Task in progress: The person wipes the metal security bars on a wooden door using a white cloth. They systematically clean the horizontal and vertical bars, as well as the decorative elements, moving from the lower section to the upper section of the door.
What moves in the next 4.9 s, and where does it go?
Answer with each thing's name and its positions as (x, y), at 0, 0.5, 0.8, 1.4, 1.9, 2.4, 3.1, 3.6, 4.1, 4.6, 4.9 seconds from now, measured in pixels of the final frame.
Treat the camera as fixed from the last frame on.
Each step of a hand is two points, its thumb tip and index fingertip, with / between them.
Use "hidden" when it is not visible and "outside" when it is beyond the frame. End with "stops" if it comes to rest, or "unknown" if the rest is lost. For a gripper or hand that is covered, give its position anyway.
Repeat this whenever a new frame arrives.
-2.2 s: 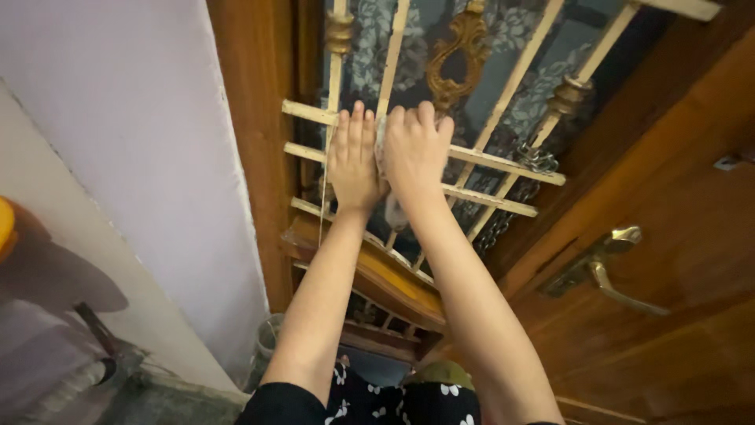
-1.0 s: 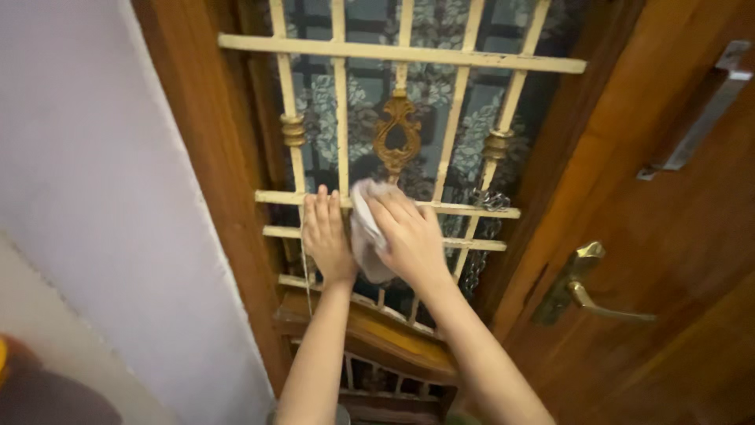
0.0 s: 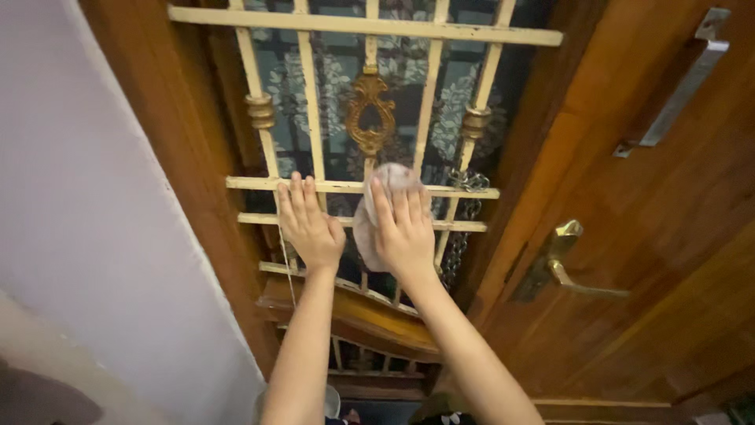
white cloth: (383, 203) (394, 227) (376, 297) (388, 199) (402, 217) (410, 188) (428, 211) (387, 227) (429, 196) (414, 93) (419, 112)
right hand: (378, 213)/(377, 180) (397, 228)/(400, 211) (387, 277)/(400, 250) (354, 220)/(353, 196) (382, 232)/(375, 215) (407, 206)/(391, 182) (432, 211)/(426, 190) (393, 215)/(394, 191) (437, 196)/(432, 163) (407, 137)/(388, 98) (409, 132)/(439, 80)

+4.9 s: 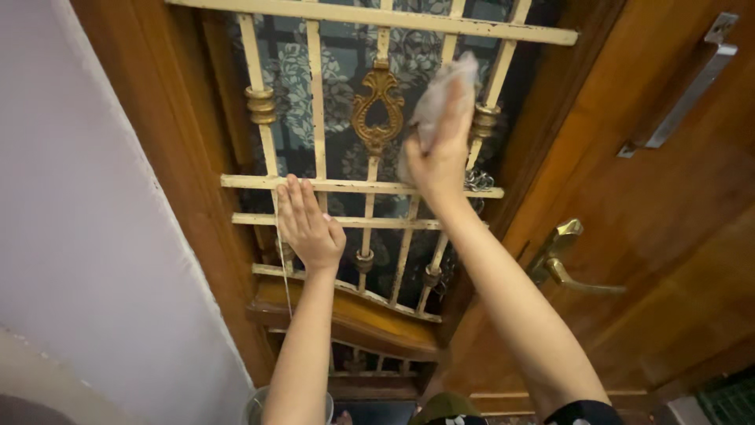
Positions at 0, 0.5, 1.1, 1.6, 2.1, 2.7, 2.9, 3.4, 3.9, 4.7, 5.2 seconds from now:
white cloth: (436, 106) (431, 96) (425, 92) outside (449, 12) outside outside (469, 19) outside (438, 9) (448, 42)
left hand: (321, 213)/(301, 179) (313, 211)/(290, 173) (276, 53)/outside (266, 21)/outside (269, 36)/outside (271, 37)/outside (264, 37)/outside (266, 39)/outside (261, 45)/outside (249, 37)/outside (252, 45)/outside
right hand: (423, 127)/(461, 74) (411, 138)/(417, 91) (397, 139)/(413, 95) (391, 25)/outside outside outside outside outside (376, 4)/outside (439, 8)/outside (436, 21)/outside

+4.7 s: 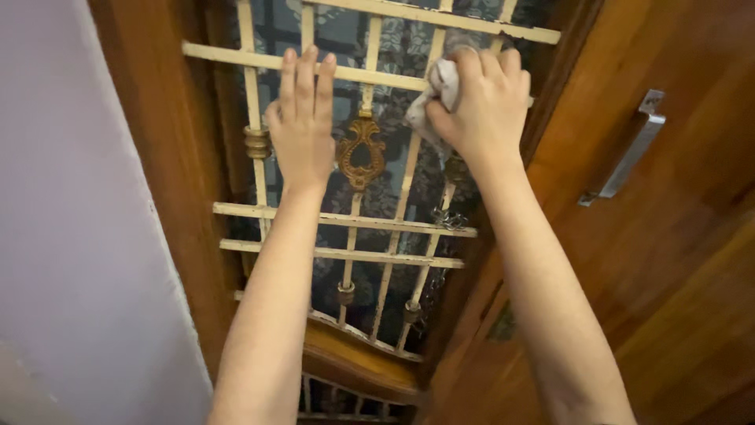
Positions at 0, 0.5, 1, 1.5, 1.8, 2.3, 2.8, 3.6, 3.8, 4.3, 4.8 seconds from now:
white cloth: (439, 100) (448, 123) (458, 78) (455, 112) (450, 81) (445, 74) (456, 112) (470, 17) (377, 23) (522, 46) (447, 206)
left hand: (298, 110)/(327, 56) (299, 115)/(327, 60) (298, 110)/(330, 57) (299, 111)/(332, 59) (303, 112)/(329, 60) (300, 110)/(324, 48) (295, 103)/(319, 42) (295, 105)/(320, 45) (307, 99)/(317, 48) (287, 102)/(308, 42) (350, 310)/(335, 255)
right hand: (440, 100)/(455, 61) (439, 107)/(464, 77) (449, 99)/(468, 63) (466, 91)/(478, 73) (450, 89)/(464, 59) (449, 90)/(463, 67) (451, 83)/(461, 59) (458, 26)/outside (341, 30)/outside (500, 63)/(518, 19) (422, 216)/(405, 197)

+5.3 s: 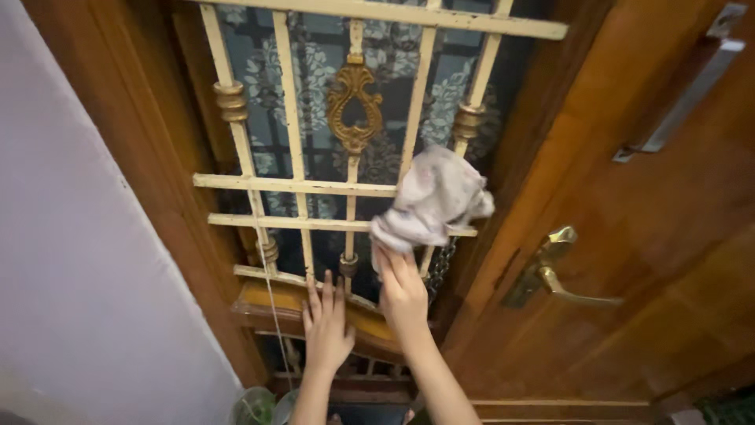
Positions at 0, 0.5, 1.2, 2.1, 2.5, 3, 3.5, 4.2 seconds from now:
white cloth: (432, 198) (402, 330) (425, 298) (420, 307) (426, 292) (415, 322) (381, 314) (338, 272)
left hand: (347, 326)/(340, 282) (354, 327)/(347, 287) (359, 324)/(346, 288) (363, 326)/(348, 287) (363, 327)/(349, 289) (363, 326)/(347, 289) (378, 325)/(370, 296) (353, 293)/(333, 262)
right hand: (392, 274)/(380, 247) (373, 328)/(379, 308) (412, 296)/(433, 276) (412, 310)/(424, 294) (415, 295)/(437, 279) (408, 322)/(422, 319) (364, 345)/(369, 325) (352, 344)/(359, 333)

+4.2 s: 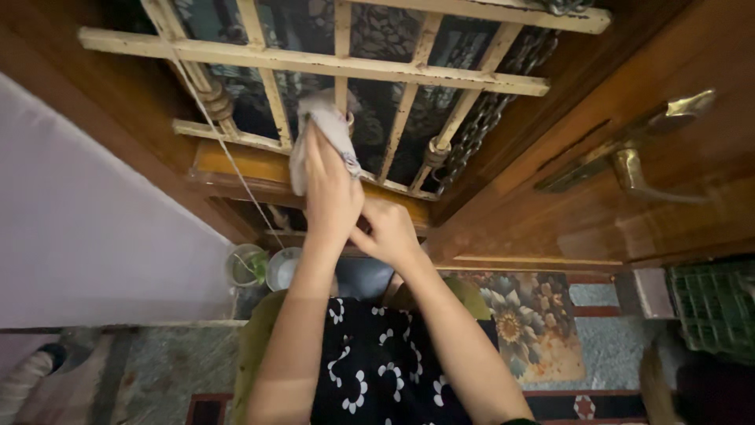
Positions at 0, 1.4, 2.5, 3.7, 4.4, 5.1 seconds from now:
white cloth: (326, 136) (333, 166) (331, 148) (316, 141) (322, 153) (345, 151)
left hand: (346, 164)/(319, 120) (353, 178)/(336, 154) (355, 175)/(315, 131) (366, 139)/(320, 106) (346, 172)/(325, 149) (335, 171)/(319, 157)

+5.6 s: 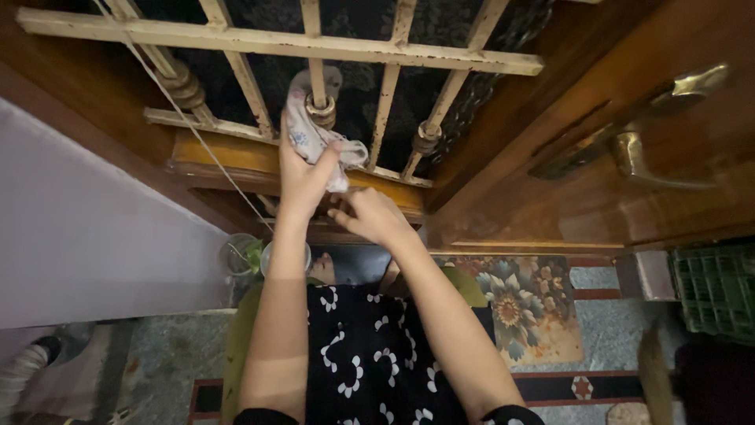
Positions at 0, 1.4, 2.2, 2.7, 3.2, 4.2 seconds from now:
white cloth: (319, 130) (317, 122) (332, 118) (317, 145) (392, 165) (425, 143)
left hand: (338, 143)/(302, 98) (348, 132)/(295, 97) (347, 108)/(330, 88) (331, 154)/(301, 132) (389, 210)/(384, 162) (368, 199)/(363, 157)
right hand: (333, 215)/(341, 208) (389, 155)/(441, 135) (390, 155)/(439, 132) (381, 168)/(434, 147) (398, 203)/(401, 155) (408, 145)/(453, 132)

